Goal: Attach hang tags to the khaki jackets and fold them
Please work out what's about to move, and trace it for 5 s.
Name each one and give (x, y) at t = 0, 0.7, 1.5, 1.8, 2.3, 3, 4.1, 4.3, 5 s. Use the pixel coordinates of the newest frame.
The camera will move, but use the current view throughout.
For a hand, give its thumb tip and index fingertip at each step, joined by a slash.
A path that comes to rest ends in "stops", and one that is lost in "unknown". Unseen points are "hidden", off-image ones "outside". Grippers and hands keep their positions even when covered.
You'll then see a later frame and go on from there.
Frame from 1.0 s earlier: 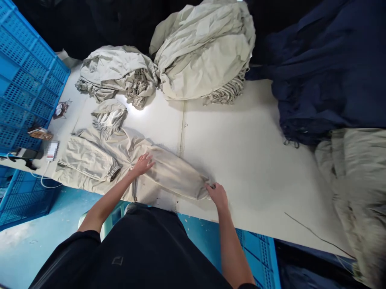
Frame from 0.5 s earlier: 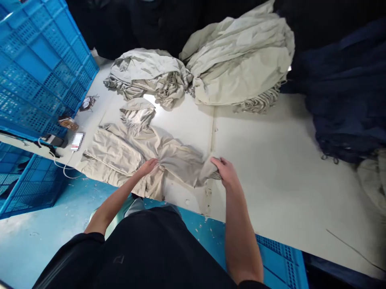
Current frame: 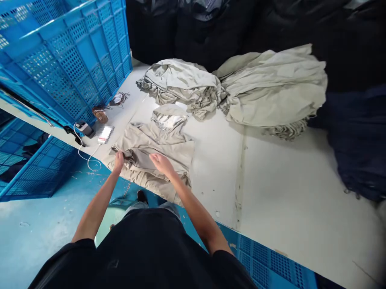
right hand: (151, 155)/(151, 155) (182, 164)/(184, 158) (184, 160)/(183, 153) (184, 160)/(183, 153) (184, 149)/(185, 145) (189, 147)/(193, 144) (188, 166)/(191, 171) (188, 163)/(191, 168) (165, 156)/(169, 152)

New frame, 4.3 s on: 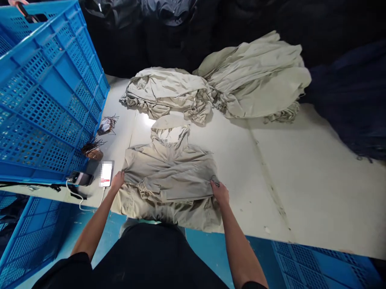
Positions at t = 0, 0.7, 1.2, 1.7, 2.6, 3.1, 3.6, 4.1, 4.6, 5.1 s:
left hand: (124, 174)/(124, 175) (119, 174)/(116, 167) (92, 158)/(89, 155) (93, 157)/(93, 155) (94, 155)/(95, 155) (95, 156)/(95, 156) (95, 156)/(95, 156) (94, 154)/(95, 154) (95, 157)/(96, 157) (90, 155)/(92, 154)
right hand: (211, 182)/(214, 185) (184, 183)/(186, 176) (179, 185)/(181, 178) (186, 190)/(187, 184) (183, 191)/(184, 185) (182, 182)/(182, 176) (182, 180)/(182, 174) (180, 178)/(180, 173) (171, 174)/(173, 169) (169, 175)/(170, 170)

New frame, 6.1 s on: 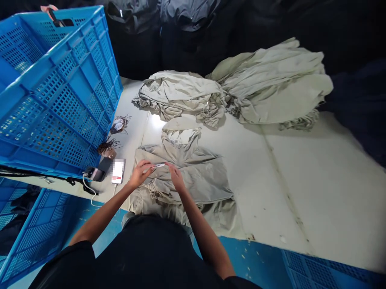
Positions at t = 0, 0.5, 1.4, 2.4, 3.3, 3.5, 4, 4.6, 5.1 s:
khaki hooded jacket: (181, 178) (181, 178) (180, 187) (183, 200) (182, 199) (181, 200) (182, 195) stops
hang tag set with string: (158, 165) (170, 173) (174, 163) (178, 174) (179, 179) (178, 176) (177, 177) (178, 178) (182, 182)
left hand: (152, 168)/(155, 165) (170, 166)/(169, 167) (171, 159)/(171, 159) (177, 166)/(177, 165) (180, 171)/(181, 166) (174, 164)/(175, 162) (172, 166)/(174, 162) (169, 167)/(175, 168) (173, 166)/(176, 165)
right hand: (170, 165)/(164, 165) (178, 166)/(173, 164) (178, 152)/(179, 147) (184, 165)/(178, 165) (184, 163)/(182, 163) (180, 160)/(180, 161) (179, 161)/(179, 162) (181, 162)/(181, 162) (180, 163)/(180, 166)

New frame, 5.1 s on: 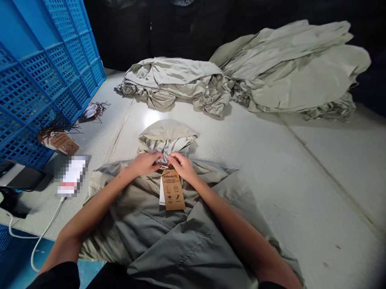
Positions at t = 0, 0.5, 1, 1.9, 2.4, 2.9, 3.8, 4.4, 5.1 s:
khaki hooded jacket: (175, 213) (170, 206) (169, 204) (168, 203) (169, 205) (171, 207) (170, 204) stops
hang tag set with string: (173, 190) (173, 194) (172, 194) (169, 189) (170, 192) (176, 194) (160, 179) (161, 181) (165, 189)
left hand: (158, 164)/(163, 163) (161, 155)/(163, 155) (159, 153)/(166, 155) (162, 155)/(162, 157) (161, 152)/(161, 154) (177, 189)/(169, 186) (165, 158)/(167, 157) (167, 160)/(165, 153) (153, 167)/(163, 170)
right hand: (168, 157)/(169, 163) (169, 162)/(172, 168) (169, 160)/(171, 165) (168, 174)/(166, 173) (167, 166)/(172, 174) (182, 174)/(188, 178) (171, 153)/(171, 154) (164, 157)/(162, 158) (167, 160)/(167, 161)

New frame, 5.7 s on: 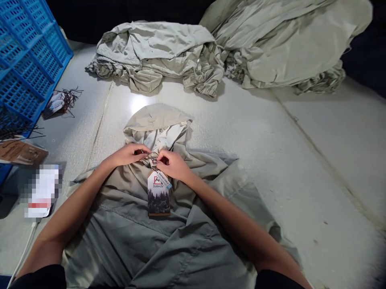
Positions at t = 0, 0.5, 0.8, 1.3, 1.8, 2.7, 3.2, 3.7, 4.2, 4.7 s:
khaki hooded jacket: (164, 210) (164, 211) (164, 211) (162, 212) (162, 214) (153, 227) (152, 219) (145, 217) (144, 222) (151, 220)
hang tag set with string: (159, 194) (159, 194) (158, 194) (158, 195) (159, 178) (137, 178) (138, 180) (137, 180) (136, 181) (139, 183)
left hand: (147, 156)/(151, 155) (148, 157)/(153, 156) (148, 156)/(149, 158) (147, 151)/(147, 153) (149, 147)/(150, 146) (128, 159)/(130, 155) (102, 155)/(99, 146) (73, 162)/(66, 154) (90, 173)/(84, 162) (123, 169)/(120, 156)
right hand: (158, 164)/(160, 164) (158, 163)/(160, 164) (155, 159)/(156, 161) (153, 178)/(152, 178) (157, 152)/(156, 157) (131, 161)/(136, 164) (132, 159)/(137, 165) (127, 157)/(131, 161) (126, 157)/(130, 161) (130, 160)/(135, 164)

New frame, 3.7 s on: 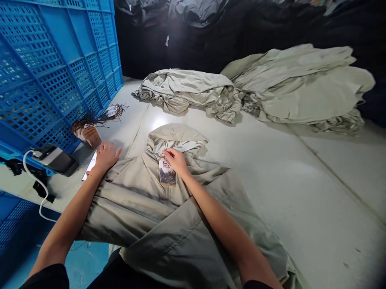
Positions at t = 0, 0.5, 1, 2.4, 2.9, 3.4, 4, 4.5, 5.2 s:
left hand: (120, 149)/(114, 143) (135, 157)/(129, 149) (157, 160)/(155, 152) (125, 156)/(116, 148) (133, 157)/(126, 148) (162, 156)/(164, 150) (171, 153)/(171, 156) (171, 151)/(172, 153) (178, 151)/(175, 157)
right hand: (163, 151)/(164, 156) (163, 150)/(164, 156) (166, 154)/(167, 159) (165, 156)/(165, 161) (165, 156)/(165, 161) (166, 155)/(167, 159) (173, 151)/(170, 152) (175, 149)/(172, 150) (177, 146)/(173, 146)

